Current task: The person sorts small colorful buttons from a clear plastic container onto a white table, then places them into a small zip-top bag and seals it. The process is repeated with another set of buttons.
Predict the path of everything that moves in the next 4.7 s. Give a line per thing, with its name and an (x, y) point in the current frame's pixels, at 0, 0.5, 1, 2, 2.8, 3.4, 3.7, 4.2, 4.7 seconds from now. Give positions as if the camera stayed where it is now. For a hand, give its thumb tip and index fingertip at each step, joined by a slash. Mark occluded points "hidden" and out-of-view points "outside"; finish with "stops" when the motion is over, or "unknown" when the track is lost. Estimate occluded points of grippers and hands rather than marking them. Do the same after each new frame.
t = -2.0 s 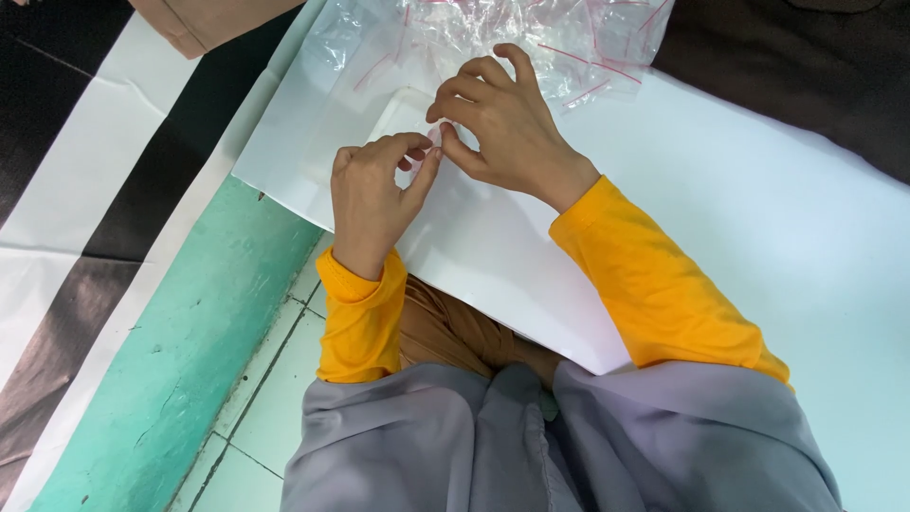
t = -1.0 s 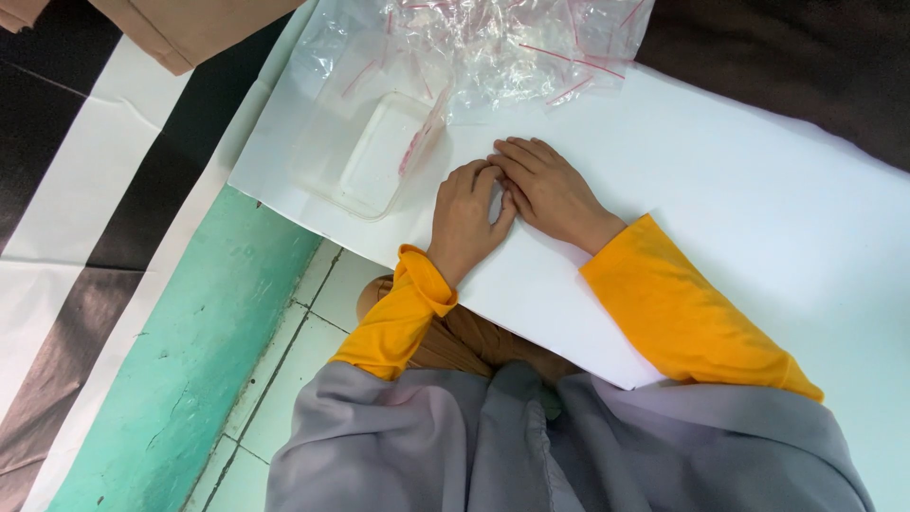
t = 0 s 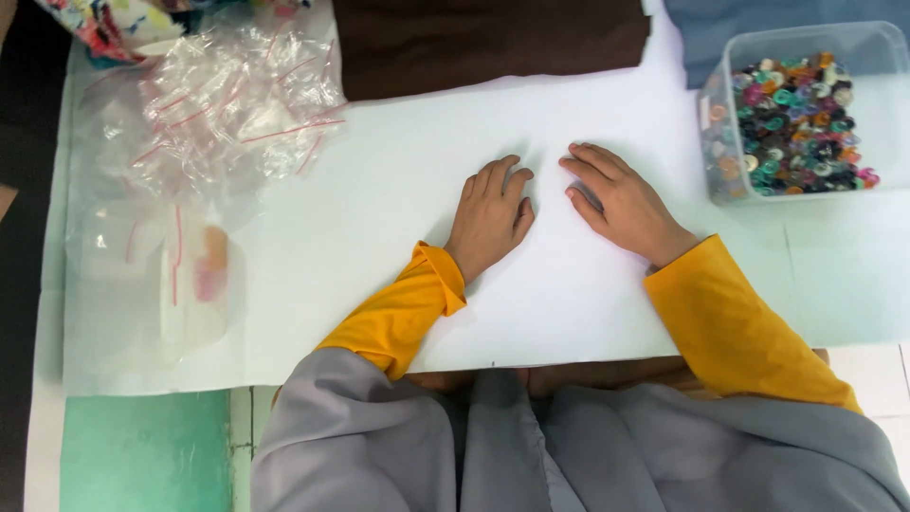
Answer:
left hand: (525, 199)/(528, 174) (747, 133)/(772, 105) (732, 144)/(769, 63) (779, 112)/(812, 59) (812, 84)/(840, 47) (803, 90)/(826, 58) (781, 101)/(819, 69) (794, 110)/(804, 95) (776, 152)/(792, 126)
right hand: (568, 191)/(564, 162) (796, 161)/(779, 154) (752, 154)/(797, 53) (871, 62)/(866, 34) (875, 68)/(877, 30) (848, 89)/(820, 95) (811, 122)/(818, 88) (902, 70)/(847, 82) (839, 111)/(823, 118)

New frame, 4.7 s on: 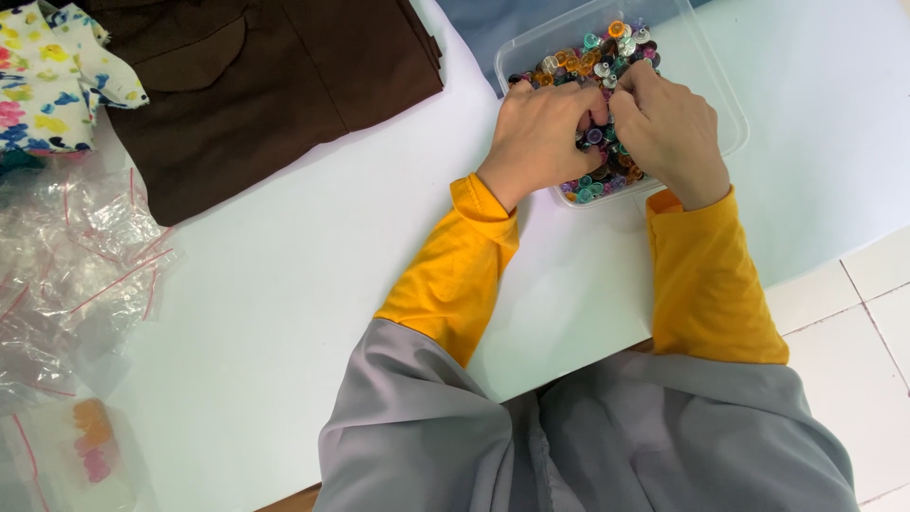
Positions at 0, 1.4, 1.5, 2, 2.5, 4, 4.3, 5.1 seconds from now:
translucent teal button: hidden hidden hidden (406, 213) (399, 202) (381, 202) (382, 202) (378, 195)
translucent teal button: hidden hidden hidden (439, 235) (417, 190) (418, 181) stops
left hand: (594, 153)/(597, 125) (570, 108)/(578, 98) (568, 157)/(575, 132) (404, 216)/(407, 206) (398, 209)/(396, 198) (384, 212)/(378, 195) (386, 213)/(377, 193) (539, 135)/(558, 137)
right hand: (633, 99)/(628, 104) (615, 127)/(609, 111) (554, 180)/(548, 183) (440, 238)/(434, 228) (420, 192)/(414, 184) (429, 185)/(419, 173) (427, 192)/(419, 169) (572, 117)/(550, 108)

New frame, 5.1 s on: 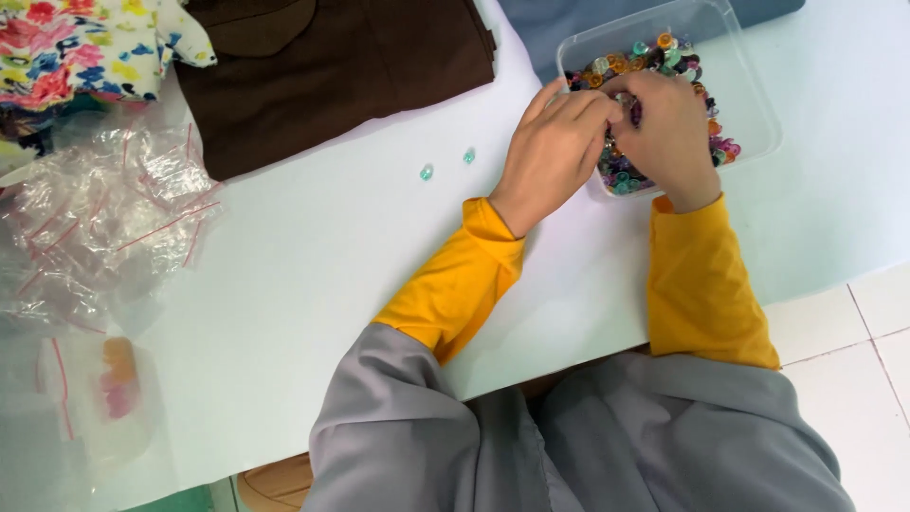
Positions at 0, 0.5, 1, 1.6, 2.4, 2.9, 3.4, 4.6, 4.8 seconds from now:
translucent teal button: hidden hidden (604, 79) (475, 162) (359, 195) (352, 194) stops
translucent teal button: hidden hidden hidden (503, 217) (407, 205) (390, 182) stops
left hand: (592, 120)/(611, 122) (571, 113)/(584, 123) (600, 90)/(608, 74) (472, 161)/(480, 158) (359, 202)/(359, 190) (351, 200)/(348, 193) (353, 206)/(352, 193) stops
right hand: (621, 111)/(600, 101) (606, 118)/(601, 97) (644, 55)/(641, 73) (500, 214)/(494, 203) (403, 206)/(403, 203) (387, 186)/(380, 175) (387, 184)/(380, 173) (420, 174)/(421, 165) (420, 178)/(421, 163)

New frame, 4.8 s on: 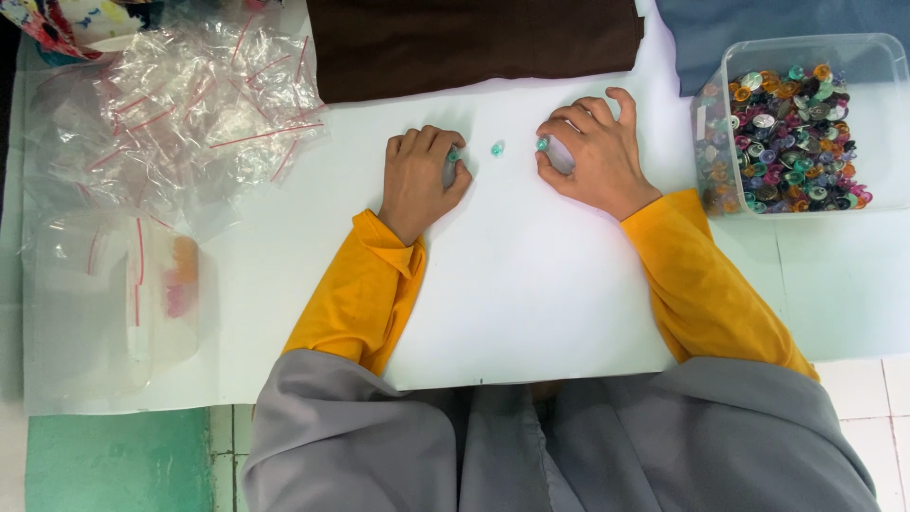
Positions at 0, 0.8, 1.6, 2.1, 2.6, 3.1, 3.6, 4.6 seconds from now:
translucent teal button: hidden hidden hidden hidden hidden (813, 121) (810, 110) (779, 114)
left hand: (460, 163)/(460, 146) (688, 182)/(711, 162) (719, 117)/(738, 131) (753, 105)/(786, 91) (703, 124)/(718, 135) (697, 130)/(724, 141) (710, 147)/(726, 139) (776, 121)/(784, 112)
right hand: (537, 150)/(543, 135) (760, 119)/(780, 90) (773, 111)/(769, 96) (849, 88)/(829, 71) (838, 137)/(831, 78) (848, 113)/(843, 81) (840, 101)/(838, 97) (793, 114)/(800, 108)

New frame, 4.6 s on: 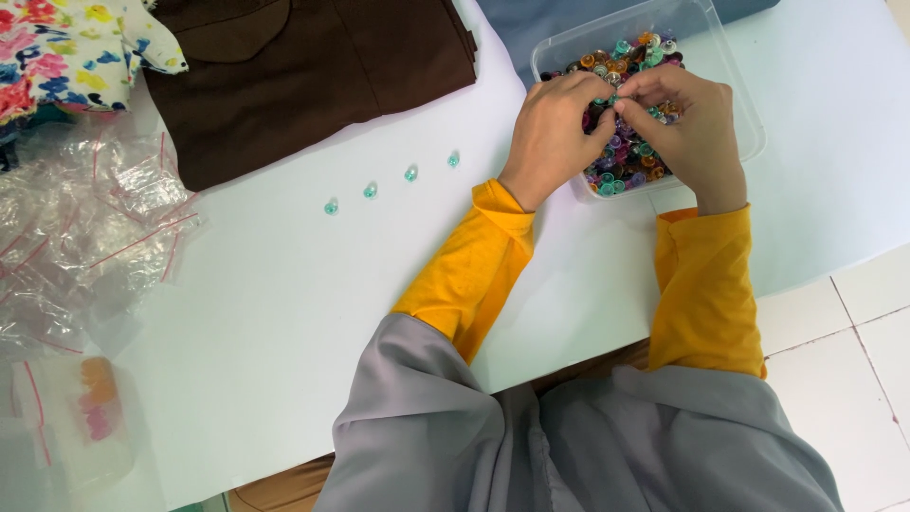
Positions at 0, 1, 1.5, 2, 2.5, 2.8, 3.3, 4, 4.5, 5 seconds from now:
translucent teal button: (610, 100) (486, 183) (418, 193) (416, 189) (415, 185) stops
translucent teal button: (619, 98) (582, 155) (470, 178) (462, 172) (461, 163) stops
left hand: (608, 110)/(613, 100) (490, 186)/(489, 174) (416, 201)/(412, 189) (416, 199)/(410, 186) (433, 212)/(425, 190) (514, 224)/(510, 190) (616, 159)/(621, 88) (608, 142)/(612, 123) (606, 118)/(617, 116) (611, 126)/(631, 84)
right hand: (617, 102)/(621, 95) (583, 153)/(587, 148) (470, 183)/(462, 171) (460, 179)/(452, 158) (473, 200)/(463, 186) (569, 176)/(565, 170) (638, 113)/(648, 77) (659, 121)/(649, 104) (649, 102)/(644, 95) (663, 101)/(645, 73)

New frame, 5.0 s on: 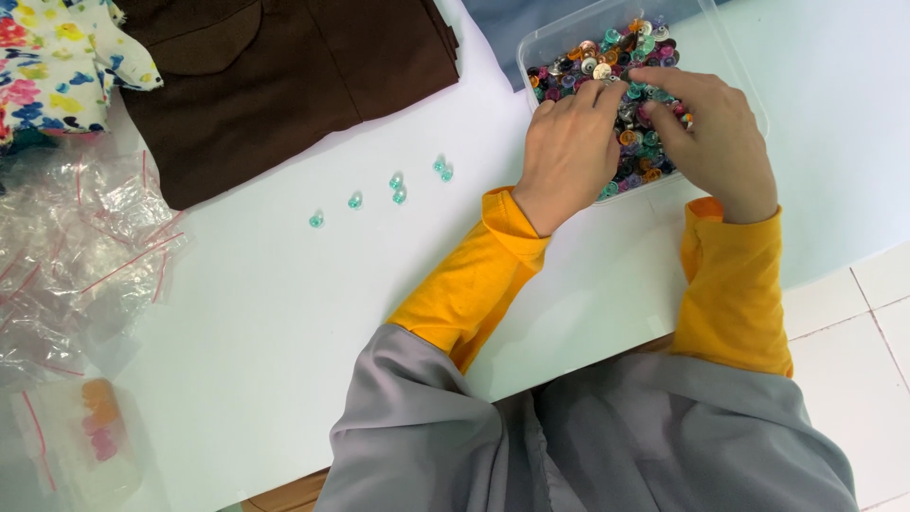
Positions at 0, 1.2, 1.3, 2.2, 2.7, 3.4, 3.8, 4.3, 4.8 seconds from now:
translucent teal button: hidden hidden hidden (513, 128) (336, 237) (317, 235) (320, 231) (324, 232) hidden
translucent teal button: hidden (622, 110) (628, 103) (490, 193) (416, 241) (359, 219) stops
left hand: (601, 130)/(620, 86) (604, 134)/(606, 116) (614, 129)/(615, 99) (513, 137)/(519, 123) (343, 240)/(323, 224) (320, 240)/(317, 229) (326, 238)/(317, 224) (327, 240)/(319, 227) (350, 258)/(346, 244)
right hand: (654, 105)/(634, 75) (635, 110)/(630, 103) (635, 104)/(632, 95) (709, 82)/(707, 39) (423, 242)/(403, 240) (358, 222)/(348, 219) (365, 221)/(350, 216) (364, 222)/(355, 217) (418, 232)/(406, 226)

